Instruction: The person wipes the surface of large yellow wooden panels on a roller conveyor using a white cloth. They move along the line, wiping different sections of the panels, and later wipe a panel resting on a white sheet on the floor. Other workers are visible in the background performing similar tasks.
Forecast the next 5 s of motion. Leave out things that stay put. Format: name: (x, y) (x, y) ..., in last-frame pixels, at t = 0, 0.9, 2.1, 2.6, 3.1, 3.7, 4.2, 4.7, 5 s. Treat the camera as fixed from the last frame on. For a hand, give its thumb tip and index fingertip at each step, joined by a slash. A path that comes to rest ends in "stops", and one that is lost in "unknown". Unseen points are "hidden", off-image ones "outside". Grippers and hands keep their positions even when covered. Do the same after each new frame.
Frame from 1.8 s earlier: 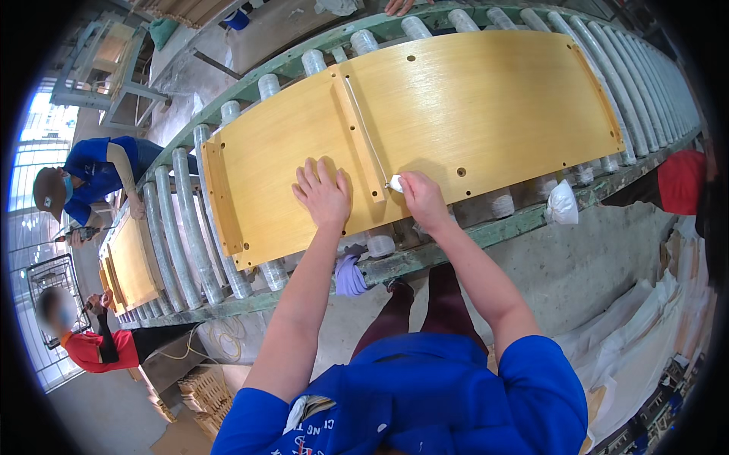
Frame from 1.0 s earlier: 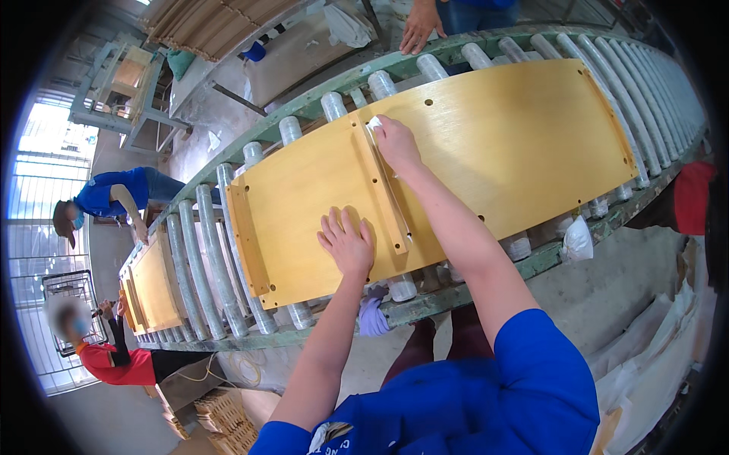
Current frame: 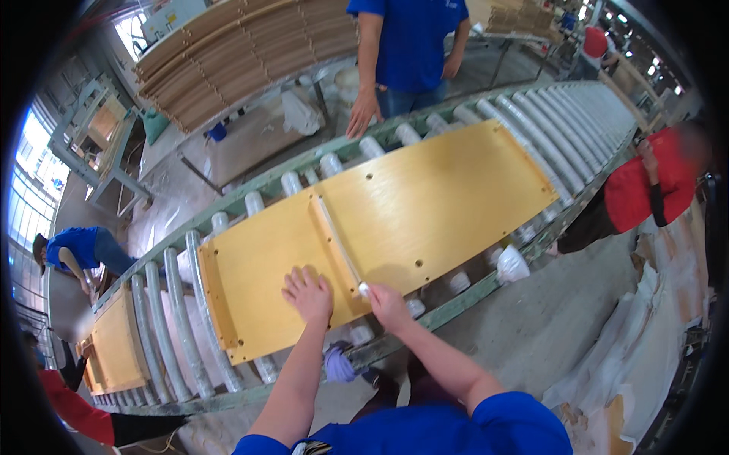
small white glue pouch: (364, 290) (263, 291) (229, 352) (231, 343) (214, 295) (208, 271) (206, 240) (201, 259) (213, 316)
left hand: (321, 277)/(303, 268) (297, 307)/(281, 295) (301, 305)/(289, 294) (296, 305)/(286, 294) (299, 304)/(289, 292) (300, 306)/(293, 292) stops
right hand: (369, 292)/(368, 288) (264, 286)/(255, 285) (227, 350)/(227, 348) (229, 339)/(230, 338) (213, 293)/(215, 290) (207, 270)/(210, 267) (203, 240)/(206, 236) (198, 258)/(199, 254) (210, 313)/(207, 312)

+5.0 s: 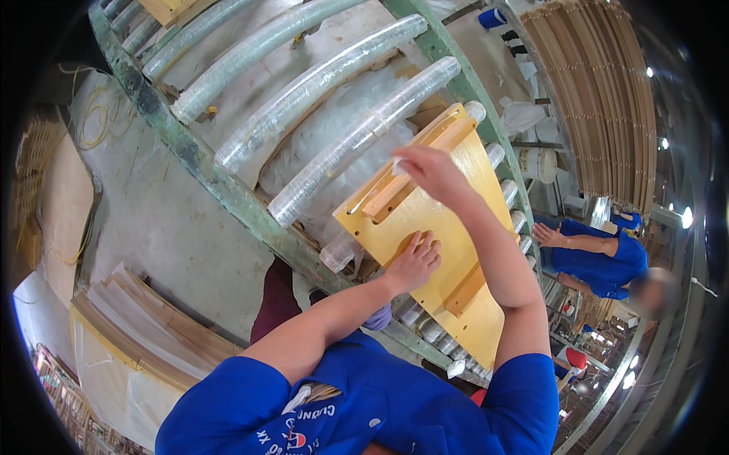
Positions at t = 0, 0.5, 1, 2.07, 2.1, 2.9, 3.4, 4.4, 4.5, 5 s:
small white glue pouch: (399, 166) (400, 171) (459, 112) (437, 268) (431, 269) (353, 217) (366, 231) (389, 261) (398, 272) (425, 302)
left hand: (431, 267)/(438, 253) (429, 267)/(438, 252) (429, 269)/(437, 255) (404, 278)/(410, 270) (391, 286)/(397, 280) (199, 267)/(196, 261) (202, 259)/(200, 254) (210, 259)/(207, 254) (213, 257)/(209, 252) (222, 259)/(217, 254)
right hand: (404, 163)/(400, 151) (402, 168)/(409, 168) (461, 112)/(464, 114) (440, 269)/(435, 255) (434, 271)/(430, 257) (353, 219)/(358, 209) (365, 233)/(369, 224) (391, 264)/(394, 258) (401, 275)/(404, 269) (427, 305)/(429, 301)

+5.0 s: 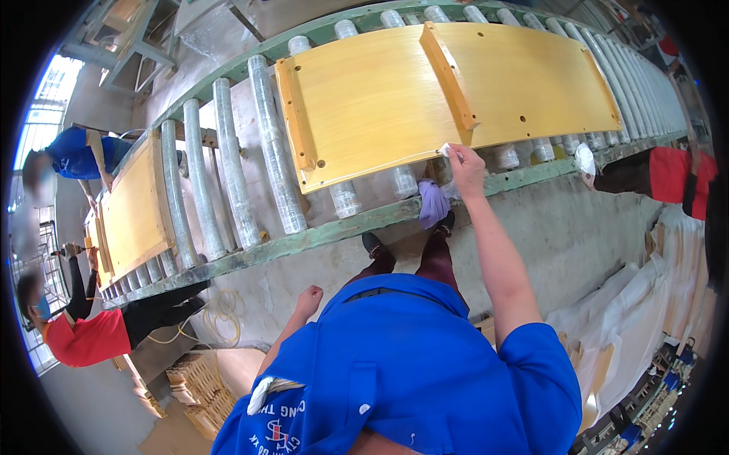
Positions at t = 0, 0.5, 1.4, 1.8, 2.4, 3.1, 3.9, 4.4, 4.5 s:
small white glue pouch: (448, 150) (459, 147) (532, 137) (540, 136) (584, 131) (586, 130) (585, 130) (589, 131) (592, 130)
left hand: (324, 288)/(323, 288) (330, 287)/(329, 288) (363, 271)/(359, 273) (372, 265)/(369, 267) (395, 263)/(389, 266) (397, 259)/(391, 262) (477, 241)/(471, 245) (484, 239)/(477, 242) (485, 237)/(478, 240)
right hand: (451, 150)/(452, 145) (463, 147)/(463, 143) (536, 136)/(536, 135) (545, 135)/(544, 134) (587, 129)/(585, 129) (592, 129)/(592, 130) (587, 131)/(582, 127) (591, 131)/(587, 127) (594, 130)/(592, 127)

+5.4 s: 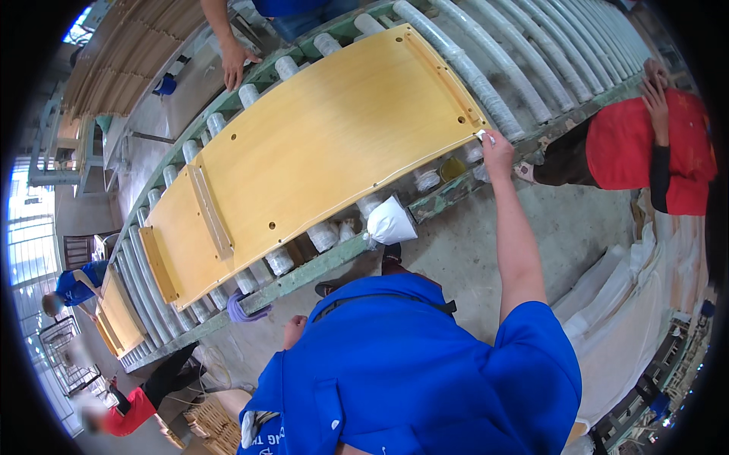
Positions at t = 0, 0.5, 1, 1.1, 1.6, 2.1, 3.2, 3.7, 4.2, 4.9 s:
small white glue pouch: (483, 135) (496, 131) (475, 132) (467, 135) (469, 188) (455, 237) (329, 302) (465, 359) (528, 369) (511, 358)
yellow wooden panel with three cleats: (239, 196) (239, 196) (239, 196) (239, 196) (243, 186) (284, 154) (532, 45) stops
left hand: (306, 316)/(306, 316) (309, 313)/(310, 313) (280, 294)/(280, 294) (253, 280)/(251, 280) (233, 249)/(228, 244) (261, 229)/(257, 222) (315, 319)/(313, 314) (447, 381)/(445, 377) (507, 385)/(501, 376) (496, 374)/(495, 365)
right hand: (485, 132)/(486, 128) (494, 126)/(496, 122) (480, 133)/(470, 127) (474, 138)/(463, 132) (475, 190)/(464, 188) (462, 245)/(453, 228) (325, 314)/(317, 298) (461, 366)/(447, 347) (518, 377)/(510, 361) (506, 372)/(495, 360)

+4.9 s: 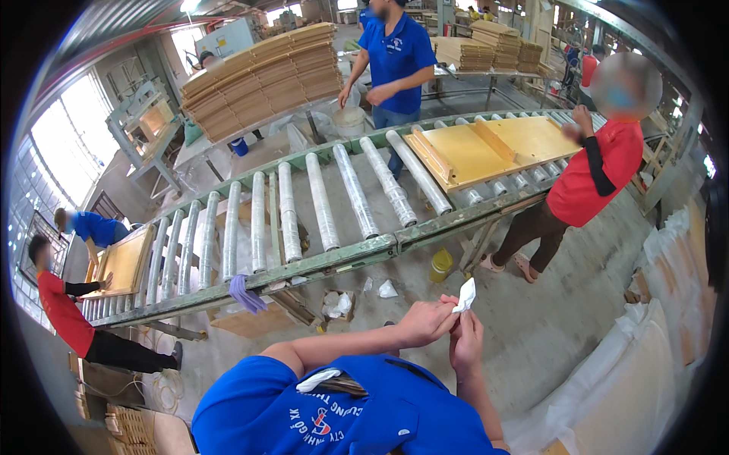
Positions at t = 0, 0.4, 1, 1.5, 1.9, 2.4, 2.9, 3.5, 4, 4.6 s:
small white glue pouch: (466, 296) (508, 292) (534, 237) (582, 247) (625, 292) (638, 396) outside outside (639, 414) (658, 410)
white foam cover sheet: (615, 392) (615, 392) (615, 392) (615, 392) (615, 392) (615, 392) (615, 392) (629, 438) hidden (635, 335)
left hand: (456, 318)/(455, 314) (502, 297)/(498, 315) (524, 244)/(526, 243) (578, 253)/(575, 262) (621, 291)/(614, 302) (624, 329)/(619, 331) (621, 380)/(619, 378) (622, 382)/(619, 380) unknown
right hand: (464, 312)/(452, 300) (506, 303)/(497, 290) (530, 247)/(524, 239) (584, 256)/(579, 248) (625, 298)/(624, 290) (638, 383)/(637, 387) outside outside (643, 405)/(642, 407) (661, 399)/(659, 402)

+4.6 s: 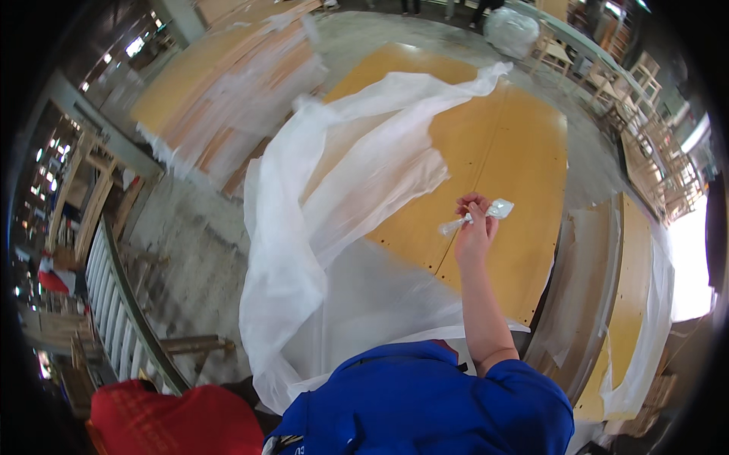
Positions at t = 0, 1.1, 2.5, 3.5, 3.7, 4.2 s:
small white glue pouch: (497, 209) (424, 189) (337, 162) (335, 168) (333, 165) (336, 154)
white foam cover sheet: (308, 216) (277, 238) (262, 230) (259, 224) (257, 225) (286, 246)
left hand: (285, 382)/(292, 376) (329, 213)/(325, 199) (246, 200)/(246, 201) (263, 193)/(266, 206) (270, 198)/(274, 204) (333, 252)/(332, 252)
right hand: (472, 204)/(476, 208) (410, 194)/(412, 193) (331, 167)/(334, 163) (332, 170)/(337, 168) (330, 168)/(335, 166) (336, 160)/(339, 165)

